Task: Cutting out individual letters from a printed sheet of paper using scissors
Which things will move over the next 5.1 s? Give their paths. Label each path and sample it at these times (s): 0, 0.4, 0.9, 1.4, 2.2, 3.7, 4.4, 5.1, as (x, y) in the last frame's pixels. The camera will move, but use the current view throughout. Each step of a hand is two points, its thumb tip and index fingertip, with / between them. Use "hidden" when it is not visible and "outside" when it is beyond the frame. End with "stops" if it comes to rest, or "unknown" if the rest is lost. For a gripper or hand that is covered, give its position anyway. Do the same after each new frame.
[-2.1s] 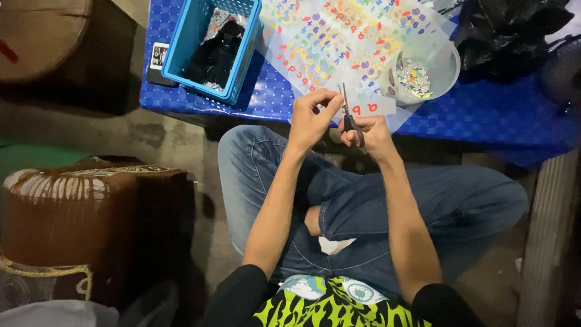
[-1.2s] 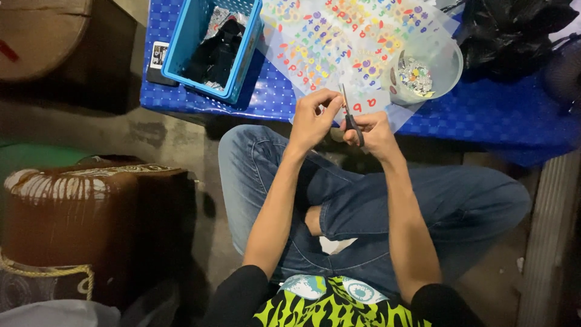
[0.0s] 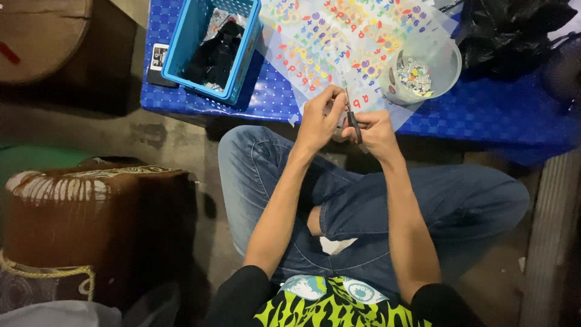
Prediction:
black-handled scissors: (350, 115) (351, 114) (351, 116) (354, 117) (394, 93) (398, 103) (365, 127) (358, 124)
translucent sheet piece with red letters a–f: (346, 108) (347, 108) (345, 109) (346, 111) (359, 117) (361, 115) (343, 106) (343, 109)
left hand: (342, 97)/(344, 103) (343, 96)/(345, 103) (342, 99)/(345, 106) (341, 100)/(343, 107) (349, 101)/(358, 106) (362, 107)/(363, 104) (345, 100)/(343, 101) (347, 104)/(344, 106)
right hand: (339, 131)/(346, 133) (341, 129)/(352, 137) (342, 129)/(354, 139) (348, 129)/(357, 143) (362, 101)/(376, 96) (362, 101)/(381, 101) (354, 149)/(359, 136) (347, 145)/(353, 134)

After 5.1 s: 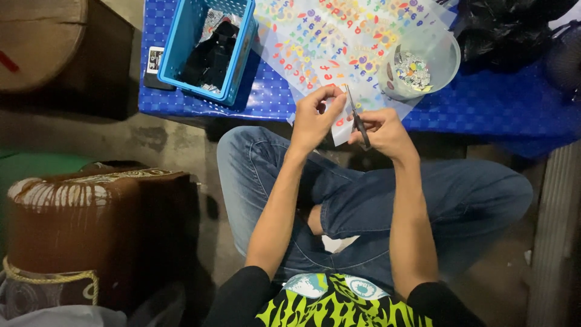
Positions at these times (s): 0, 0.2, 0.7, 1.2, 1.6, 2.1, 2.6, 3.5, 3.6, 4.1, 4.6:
black-handled scissors: (356, 118) (356, 118) (355, 119) (353, 117) (353, 118) (353, 118) (353, 118) (358, 126) (372, 121) (381, 100) (466, 57)
translucent sheet piece with red letters a–f: (340, 104) (342, 104) (343, 105) (343, 106) (342, 107) (340, 108) (340, 108) (339, 114) stops
left hand: (344, 98)/(341, 100) (344, 100)/(342, 103) (345, 108)/(344, 109) (344, 108)/(344, 108) (343, 107)/(345, 108) (343, 107)/(344, 109) (342, 107)/(349, 108) (339, 116)/(340, 117) (340, 115)/(342, 116) (348, 119)/(348, 114) (342, 111)/(343, 106)
right hand: (345, 140)/(351, 128) (347, 139)/(352, 128) (346, 140)/(354, 134) (347, 139)/(353, 137) (346, 140)/(351, 135) (345, 139)/(351, 134) (342, 139)/(349, 134) (351, 149)/(357, 142) (357, 137)/(366, 133) (350, 111)/(363, 99) (439, 53)/(450, 54)

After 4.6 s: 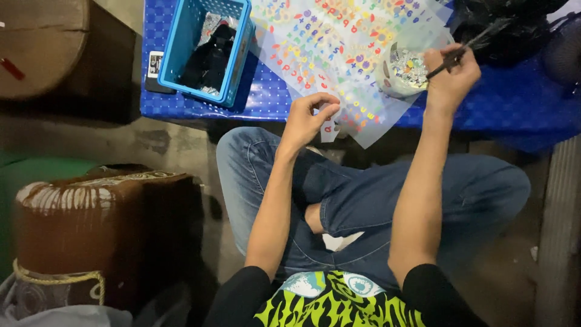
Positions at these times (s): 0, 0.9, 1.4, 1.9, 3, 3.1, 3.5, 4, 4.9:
black-handled scissors: (457, 55) (368, 99) (342, 111) (329, 119) (332, 118) (331, 119) (328, 124) (332, 120) (336, 117)
translucent sheet piece with red letters a–f: (334, 114) (317, 89) (311, 94) (314, 95) (319, 90) (319, 91) (318, 92) (319, 92) (324, 95)
left hand: (337, 109)/(337, 105) (316, 91)/(320, 86) (303, 82)/(298, 73) (303, 82)/(305, 89) (319, 87)/(315, 105) (319, 86)/(314, 104) (317, 86)/(311, 102) (318, 89)/(314, 103) (322, 93)/(317, 112)
right hand: (431, 52)/(441, 53) (342, 106)/(353, 104) (316, 127)/(328, 112) (312, 131)/(324, 124) (315, 137)/(325, 130) (315, 138)/(325, 132) (313, 141)/(322, 136) (316, 137)/(323, 133) (321, 137)/(331, 139)

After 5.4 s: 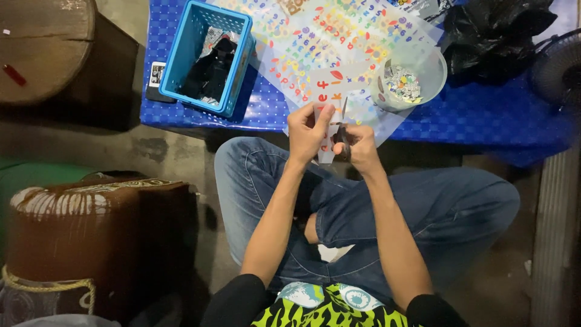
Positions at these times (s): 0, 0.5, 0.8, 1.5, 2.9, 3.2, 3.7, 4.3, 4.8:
black-handled scissors: (342, 130) (341, 130) (341, 131) (342, 133) (363, 118) (354, 124) (342, 127) stops
translucent sheet piece with red letters a–f: (330, 109) (330, 110) (330, 110) (331, 111) (357, 95) (349, 98) (335, 99) stops
left hand: (332, 106)/(327, 125) (331, 106)/(328, 119) (330, 108)/(327, 119) (334, 110)/(320, 128) (304, 99)/(337, 130) (322, 115)/(331, 121) (334, 104)/(336, 115) stops
right hand: (328, 150)/(340, 150) (329, 152)/(339, 150) (329, 152)/(338, 151) (335, 152)/(339, 151) (344, 136)/(347, 123) (333, 140)/(341, 133) (325, 143)/(336, 145) (328, 146)/(337, 147) (332, 147)/(337, 144)

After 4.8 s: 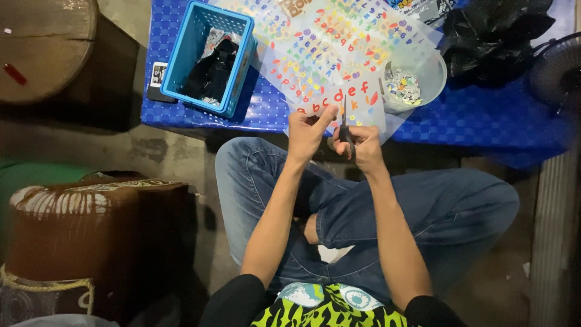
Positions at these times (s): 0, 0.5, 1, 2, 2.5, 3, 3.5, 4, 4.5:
left hand: (335, 106)/(334, 115) (334, 107)/(334, 117) (333, 112)/(333, 119) (330, 106)/(337, 112) (334, 108)/(336, 118) (333, 109)/(323, 129) (331, 108)/(321, 129) (332, 110)/(325, 126) (331, 106)/(316, 129)
right hand: (331, 148)/(336, 145) (334, 147)/(335, 136) (336, 151)/(335, 140) (324, 140)/(337, 146) (325, 142)/(335, 124) (325, 150)/(335, 144) (326, 149)/(339, 151) (330, 146)/(334, 142) (327, 148)/(336, 149)

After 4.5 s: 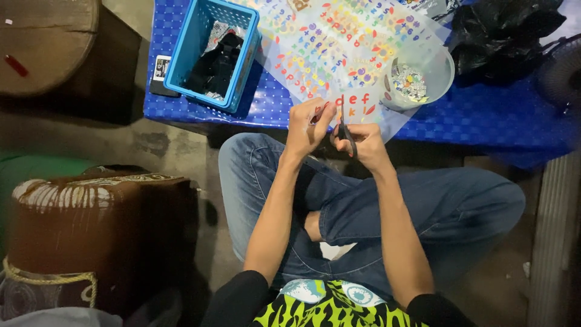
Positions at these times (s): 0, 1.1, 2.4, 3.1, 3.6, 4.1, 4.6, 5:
translucent sheet piece with red letters a–f: (337, 107) (336, 110) (338, 111) (335, 113) (341, 107) (338, 110) (337, 113) (329, 118)
left hand: (335, 102)/(319, 124) (332, 107)/(318, 129) (336, 108)/(322, 130) (332, 109)/(317, 128) (340, 105)/(331, 129) (336, 105)/(324, 128) (334, 107)/(323, 129) (337, 114)/(323, 131)
right hand: (330, 144)/(339, 145) (331, 149)/(338, 147) (331, 145)/(341, 151) (331, 150)/(340, 149) (341, 139)/(339, 145) (336, 143)/(339, 147) (340, 150)/(345, 149) (345, 155)/(352, 155)

